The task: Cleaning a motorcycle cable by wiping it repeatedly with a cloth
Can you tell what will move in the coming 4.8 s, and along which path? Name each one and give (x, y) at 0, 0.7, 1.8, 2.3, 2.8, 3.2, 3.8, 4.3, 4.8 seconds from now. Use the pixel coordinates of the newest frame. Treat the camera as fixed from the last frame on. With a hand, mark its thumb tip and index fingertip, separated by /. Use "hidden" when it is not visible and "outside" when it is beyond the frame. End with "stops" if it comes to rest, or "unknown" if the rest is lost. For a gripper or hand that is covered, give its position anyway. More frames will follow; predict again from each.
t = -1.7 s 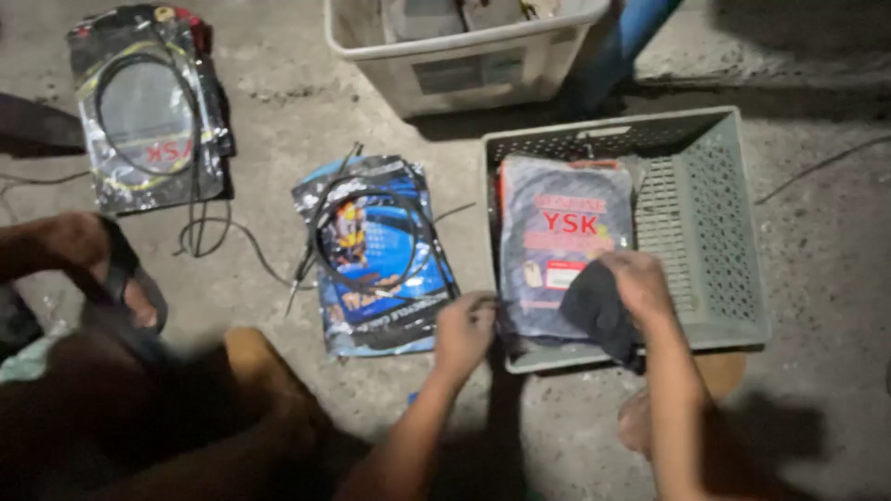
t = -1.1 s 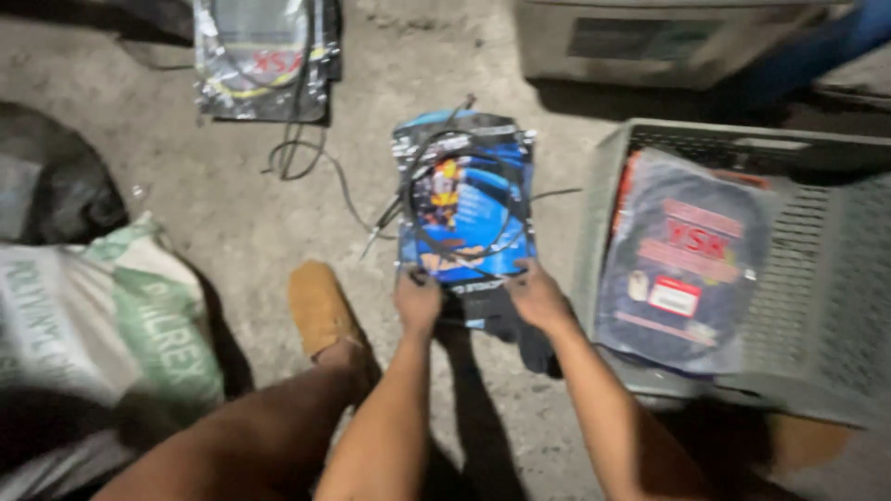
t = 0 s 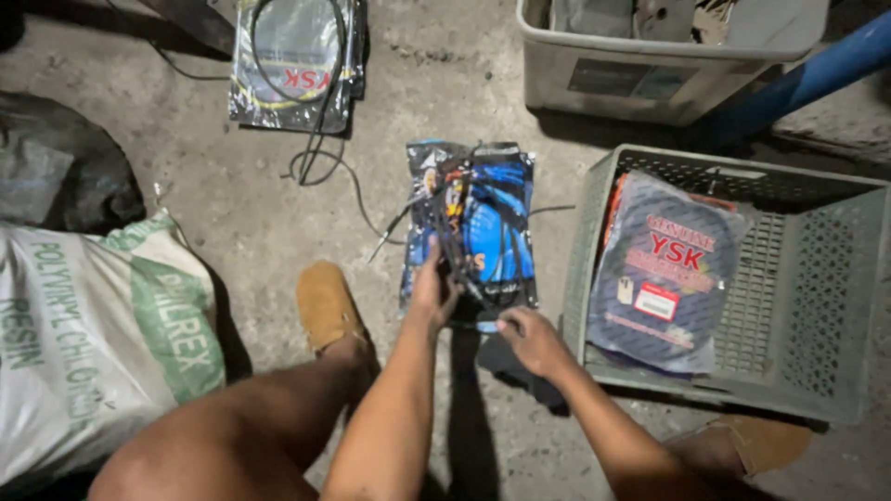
black cloth: (515, 369) (510, 316) (663, 423) (675, 404) (659, 417) (701, 462) (729, 357) (685, 407) (682, 303)
long black motorcycle cable with metal tip: (466, 244) (463, 242) (535, 432) (563, 364) (568, 396) (554, 438) outside outside outside
left hand: (436, 240)/(454, 243) (428, 263)/(407, 264) (522, 380)/(526, 390) (438, 259)/(450, 257) (532, 395)/(540, 382) (530, 355)/(501, 347) (368, 223)/(410, 222) (72, 261)/(203, 290) (572, 348)/(594, 324)
right hand: (498, 321)/(499, 319) (519, 268)/(524, 265) (661, 364)/(650, 356) (716, 323)/(698, 309) (661, 338)/(640, 336) (668, 348)/(656, 365) (789, 280)/(748, 290) (675, 335)/(666, 338) (746, 313)/(790, 271)

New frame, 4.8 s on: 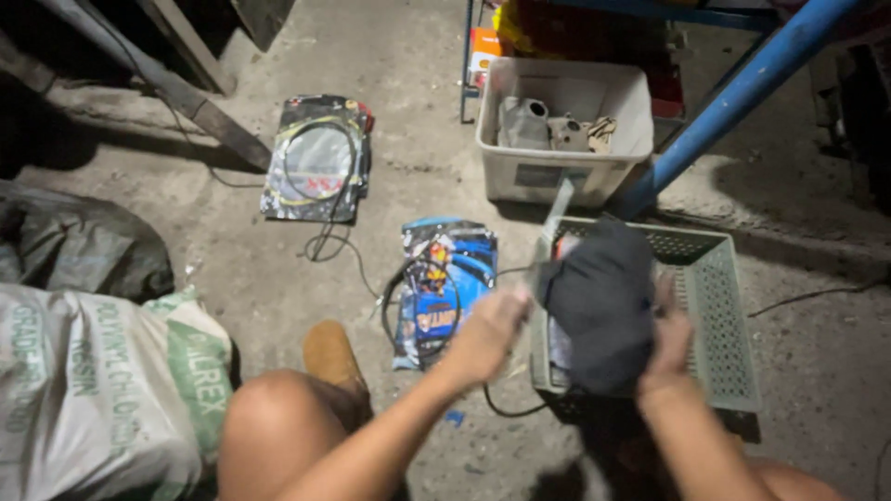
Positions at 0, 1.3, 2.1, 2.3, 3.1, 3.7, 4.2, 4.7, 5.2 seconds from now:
black cloth: (603, 306) (562, 317) (551, 320) (563, 336) (510, 370) (513, 362) (520, 357) (505, 361) (520, 366)
long black motorcycle cable with metal tip: (512, 411) (557, 399) (518, 411) (517, 412) (567, 400) (584, 406) (592, 380) (587, 387) (597, 395)
left hand: (516, 307)/(532, 299) (576, 328)/(567, 350) (531, 337)/(525, 358) (518, 326)/(514, 351) (491, 299)/(514, 305) (479, 282)/(500, 299) (507, 299)/(521, 294) (484, 291)/(487, 295) (505, 301)/(499, 306)
right hand: (643, 308)/(665, 277) (588, 325)/(585, 304) (571, 304)/(555, 287) (581, 311)/(566, 289) (508, 353)/(502, 344) (506, 346)/(501, 348) (537, 318)/(505, 313) (507, 333)/(492, 343) (511, 340)/(500, 326)

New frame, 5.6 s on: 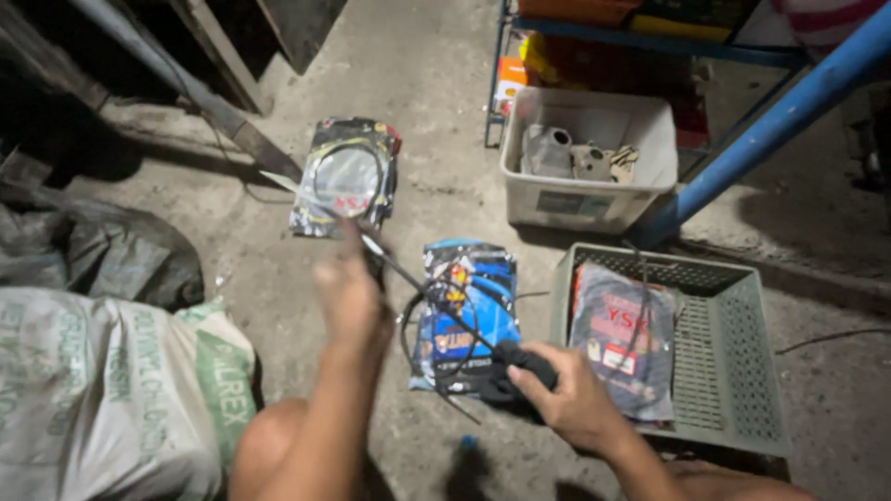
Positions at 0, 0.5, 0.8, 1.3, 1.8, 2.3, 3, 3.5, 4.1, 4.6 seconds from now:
black cloth: (515, 379) (530, 384) (536, 401) (538, 425) (519, 425) (509, 429) (508, 438) (502, 428) (513, 436) (571, 380)
long black motorcycle cable with metal tip: (522, 373) (631, 430) (533, 389) (629, 459) (524, 415) (494, 411) (477, 410) (470, 389) (456, 388) (463, 344)
left hand: (346, 228)/(376, 239) (505, 324)/(504, 330) (359, 237)/(378, 245) (534, 379)/(551, 377) (400, 276)/(421, 314) (343, 247)/(344, 256) (298, 244)/(306, 260) (391, 282)/(384, 302) (313, 260)/(316, 260) (330, 282)/(350, 301)
right hand: (518, 376)/(514, 360) (535, 370)/(528, 359) (540, 405)/(535, 394) (539, 406)/(538, 387) (515, 415)/(515, 406) (508, 430)/(508, 416) (509, 440)/(507, 420) (501, 422)/(500, 416) (517, 432)/(511, 425) (576, 384)/(571, 362)

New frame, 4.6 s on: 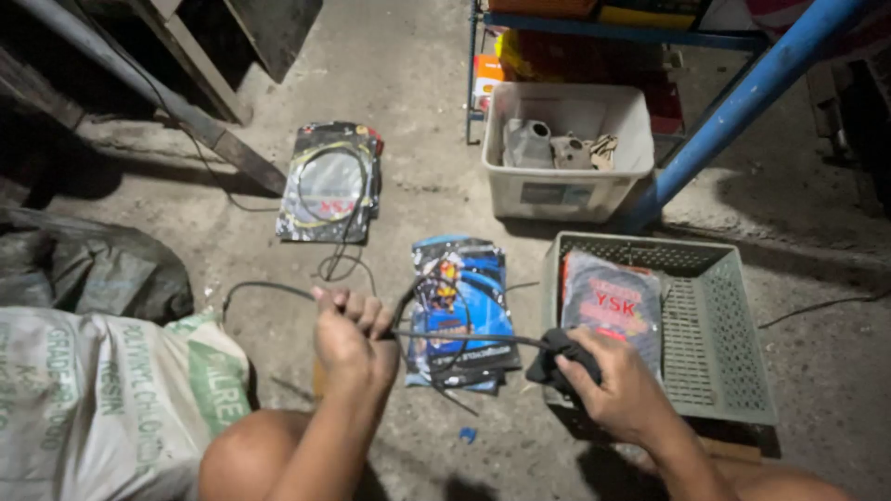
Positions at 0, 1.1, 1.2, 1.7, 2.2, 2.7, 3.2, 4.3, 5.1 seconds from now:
black cloth: (561, 365) (510, 433) (514, 418) (500, 462) (480, 432) (524, 443) (516, 461) (556, 441) (534, 384)
long black motorcycle cable with metal tip: (452, 337) (432, 367) (428, 354) (400, 384) (423, 369) (408, 334) (400, 354) (412, 350) (365, 330)
left hand: (315, 285)/(337, 302) (301, 265)/(318, 281) (329, 275)/(356, 294) (293, 271)/(295, 283) (349, 281)/(368, 305) (339, 264)/(329, 300) (488, 417)/(476, 415) (375, 307)/(365, 345) (492, 363)/(485, 366)
right hand: (565, 368)/(560, 347) (510, 423)/(512, 417) (510, 415)/(508, 411) (503, 468)/(505, 461) (480, 424)/(472, 418) (525, 438)/(520, 439) (506, 462)/(487, 427) (558, 424)/(551, 411) (531, 402)/(535, 385)

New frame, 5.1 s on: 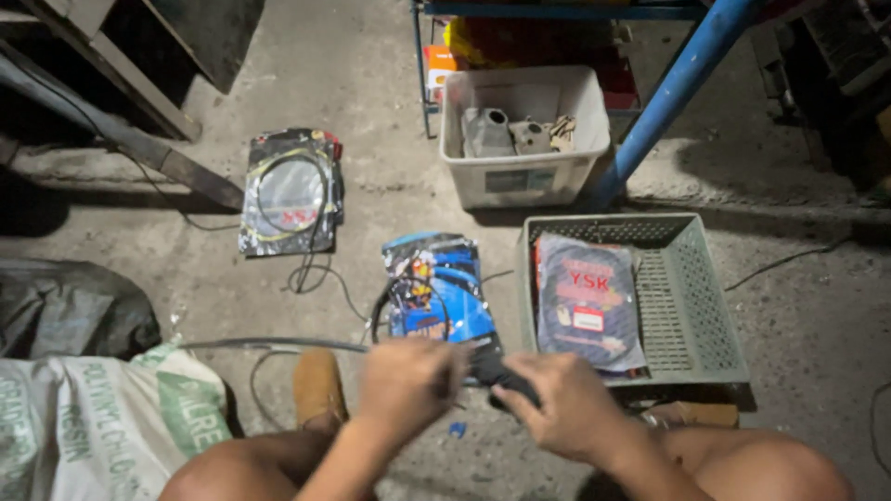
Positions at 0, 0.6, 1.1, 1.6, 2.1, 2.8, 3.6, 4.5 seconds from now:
black cloth: (504, 376) (530, 360) (502, 368) (531, 365) (550, 358) (612, 316) (582, 338) (605, 396)
long black motorcycle cable with metal tip: (327, 344) (296, 348) (289, 358) (279, 357) (274, 353) (270, 337) (273, 330) (255, 337)
left hand: (460, 360)/(453, 364) (425, 317)/(412, 345) (410, 340)/(395, 353) (379, 314)/(358, 347) (374, 312)/(360, 342) (329, 302)/(321, 328) (335, 289)/(324, 326) (320, 293)/(300, 325)
right hand: (503, 393)/(506, 376) (525, 363)/(526, 348) (501, 374)/(504, 364) (526, 362)/(531, 357) (544, 348)/(549, 338) (655, 269)/(640, 276) (596, 297)/(599, 296) (613, 345)/(603, 339)

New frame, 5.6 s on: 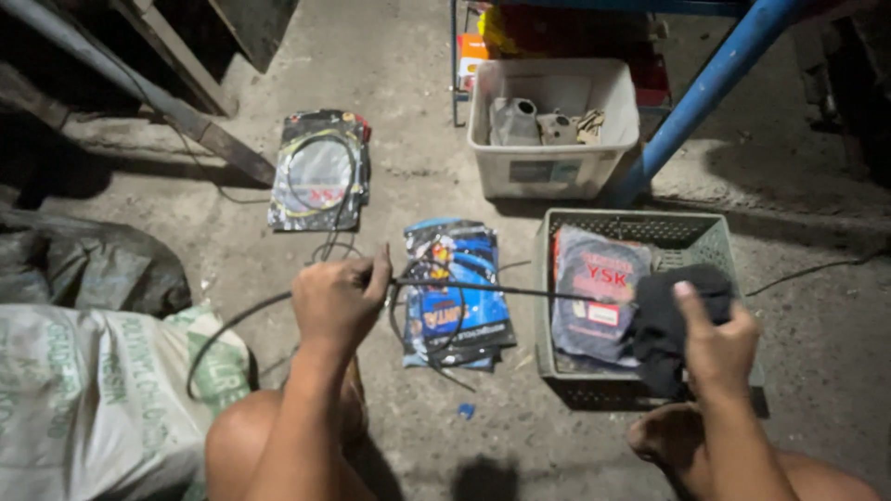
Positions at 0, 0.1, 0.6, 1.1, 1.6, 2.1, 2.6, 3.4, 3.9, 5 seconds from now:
black cloth: (674, 323) (684, 318) (570, 353) (557, 374) (524, 388) (547, 380) (528, 386) (450, 322) (441, 319) (401, 307)
long black motorcycle cable with metal tip: (306, 289) (314, 295) (388, 343) (386, 342) (383, 344) (388, 307) (408, 278) (403, 296) (515, 344) (553, 300)
left hand: (381, 251)/(368, 276) (387, 256)/(367, 286) (493, 353)/(506, 342) (511, 359)/(515, 357) (510, 363)/(505, 363) (551, 381)/(587, 336) (523, 363)/(553, 340) (506, 355)/(507, 343) (461, 342)/(474, 317) (413, 305)/(391, 314)
right hand: (685, 293)/(694, 308) (720, 295)/(713, 286) (569, 327)/(572, 306) (552, 348)/(551, 331) (525, 347)/(520, 339) (600, 308)/(584, 367) (556, 331)/(537, 334) (566, 368)/(571, 375) (661, 380)/(646, 389) (737, 298)/(749, 323)

